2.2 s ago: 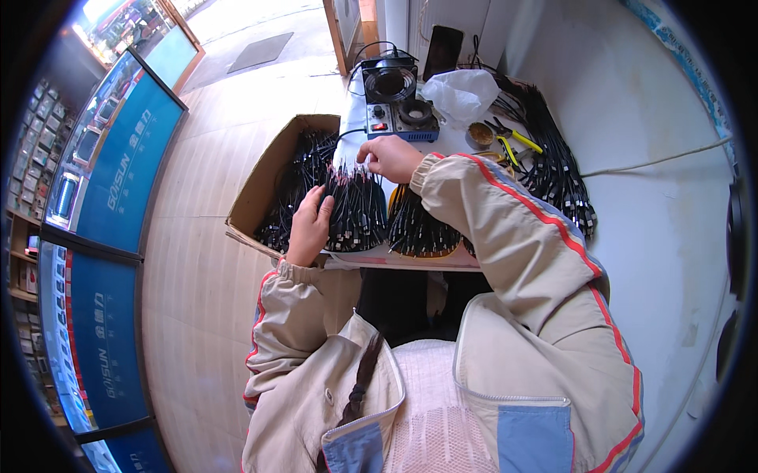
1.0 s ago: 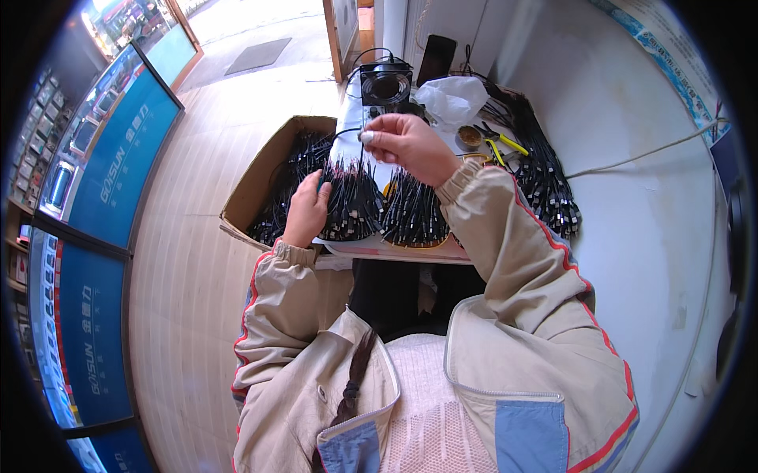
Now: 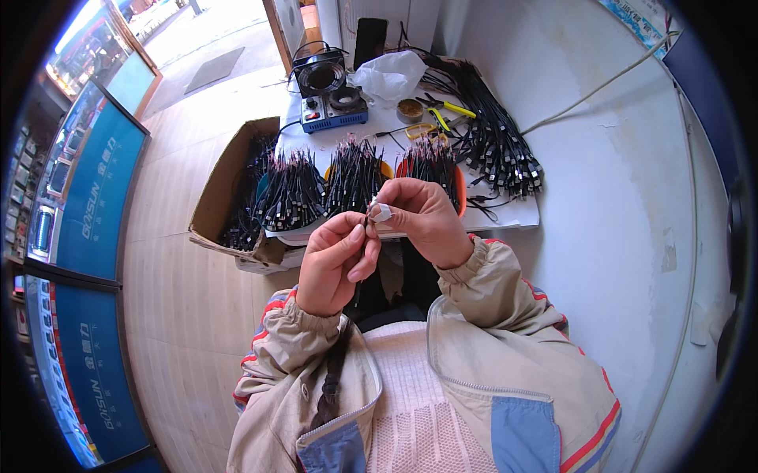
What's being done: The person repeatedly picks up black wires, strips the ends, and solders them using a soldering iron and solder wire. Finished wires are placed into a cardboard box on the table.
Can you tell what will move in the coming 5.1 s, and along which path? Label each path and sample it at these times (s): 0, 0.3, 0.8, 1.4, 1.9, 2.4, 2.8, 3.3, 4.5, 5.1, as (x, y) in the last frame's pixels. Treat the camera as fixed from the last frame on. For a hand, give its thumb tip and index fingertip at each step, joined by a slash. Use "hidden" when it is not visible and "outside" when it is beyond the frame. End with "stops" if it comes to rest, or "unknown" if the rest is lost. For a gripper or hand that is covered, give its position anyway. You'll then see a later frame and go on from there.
short black cable with stripped ends: (365, 226) (368, 239) (334, 212) (372, 209) (391, 220) (415, 236) (410, 223) (371, 215) (339, 216) (349, 218)
short black cable with stripped ends: hidden hidden (379, 189) (383, 226) (395, 219) (415, 236) (410, 223) (371, 215) (339, 216) (349, 218)
short black cable with stripped ends: hidden hidden hidden hidden hidden hidden hidden hidden (382, 159) (398, 191)
left hand: (355, 226)/(369, 227) (359, 240)/(371, 236) (330, 215)/(340, 210) (368, 205)/(380, 201) (387, 220)/(398, 222) (408, 239)/(418, 235) (404, 226)/(412, 226) (371, 219)/(380, 218) (335, 218)/(348, 215) (346, 220)/(358, 218)
right hand: (380, 210)/(377, 209) (376, 223)/(372, 225) (383, 175)/(391, 173) (390, 234)/(399, 231) (408, 212)/(405, 207) (424, 220)/(420, 221) (439, 172)/(442, 174) (414, 170)/(421, 168) (395, 179)/(392, 176) (413, 206)/(404, 200)

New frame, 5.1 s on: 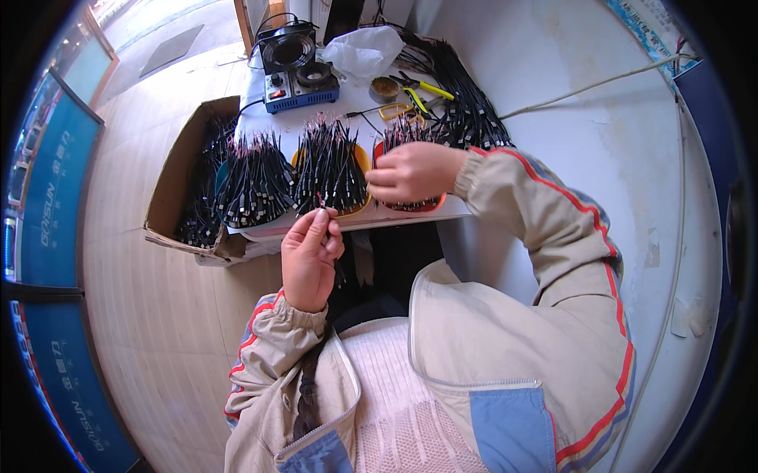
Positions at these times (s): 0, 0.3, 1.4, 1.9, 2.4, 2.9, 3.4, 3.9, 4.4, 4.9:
short black cable with stripped ends: (322, 210) (368, 234) (424, 266) (440, 282) (440, 280) (435, 279) (420, 251) (423, 246) (416, 242) (391, 233)
short black cable with stripped ends: (322, 210) (368, 234) hidden hidden hidden hidden hidden hidden hidden hidden
short black cable with stripped ends: (374, 177) (388, 228) (430, 264) hidden hidden hidden hidden hidden hidden hidden
left hand: (319, 213)/(333, 210) (367, 209)/(379, 208) (418, 268)/(422, 267) (433, 283)/(436, 276) (434, 285)/(440, 282) (428, 281)/(437, 282) (418, 258)/(424, 260) (418, 255)/(427, 257) (411, 251)/(425, 253) (386, 241)/(402, 244)
right hand: (391, 194)/(382, 188) (409, 279)/(402, 270) (441, 269)/(441, 259) (456, 284)/(460, 281) (459, 280)/(457, 266) (449, 271)/(442, 271) (473, 145)/(478, 145) (495, 112)/(498, 113) (497, 118)/(504, 113) (510, 104)/(516, 104)

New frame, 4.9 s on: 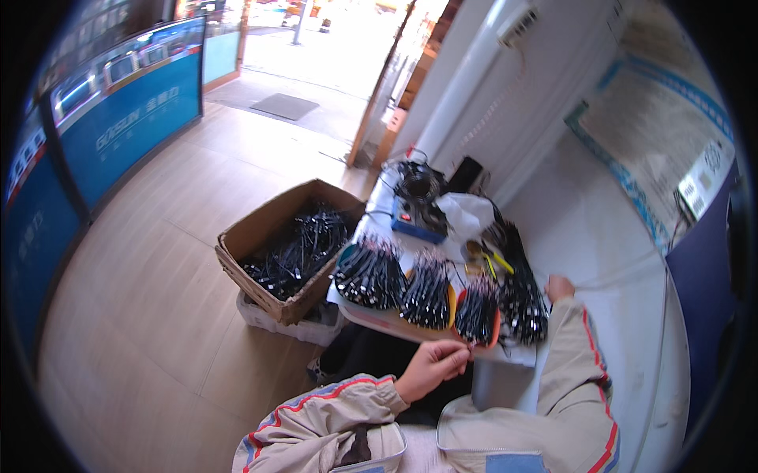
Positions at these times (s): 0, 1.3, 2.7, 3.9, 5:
short black cable with stripped ends: (469, 348) (495, 341) (502, 374) (482, 382) (485, 393)
long black USB cable: hidden (497, 349) (503, 374) hidden hidden
left hand: (465, 352)/(472, 358) (491, 343)/(496, 343) (502, 379)/(505, 375) (480, 385)/(480, 388) (482, 396)/(481, 399)
right hand: (547, 284)/(550, 285) (512, 353)/(509, 335) (511, 374)/(507, 372) (503, 364)/(488, 363) (492, 399)/(498, 391)

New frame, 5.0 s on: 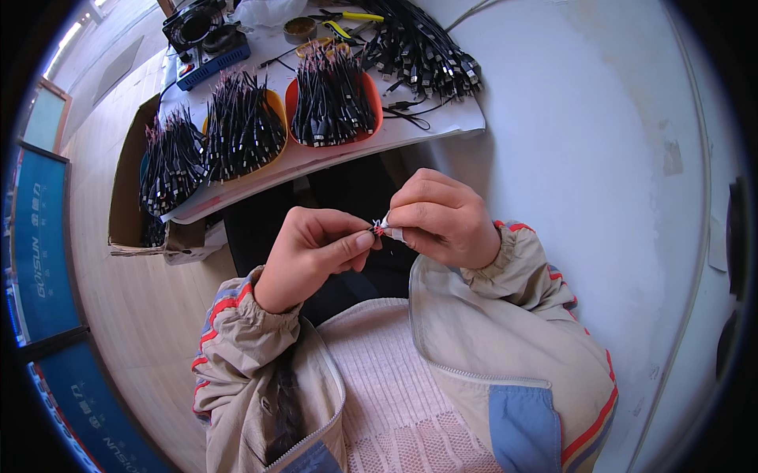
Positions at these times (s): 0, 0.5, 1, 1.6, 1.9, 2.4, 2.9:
short black cable with stripped ends: (375, 229) (367, 228) (370, 233) (366, 234) (360, 241) (354, 244) (363, 266)
left hand: (370, 236)/(377, 239) (361, 239)/(366, 234) (358, 250)/(364, 233) (352, 247)/(362, 233) (350, 250)/(355, 239) (347, 250)/(354, 244) (355, 269)/(362, 263)
right hand: (398, 230)/(394, 218) (403, 231)/(397, 211) (380, 233)/(378, 240) (378, 235)/(382, 226) (382, 238)/(379, 230) (370, 249)/(368, 227) (387, 264)/(383, 258)

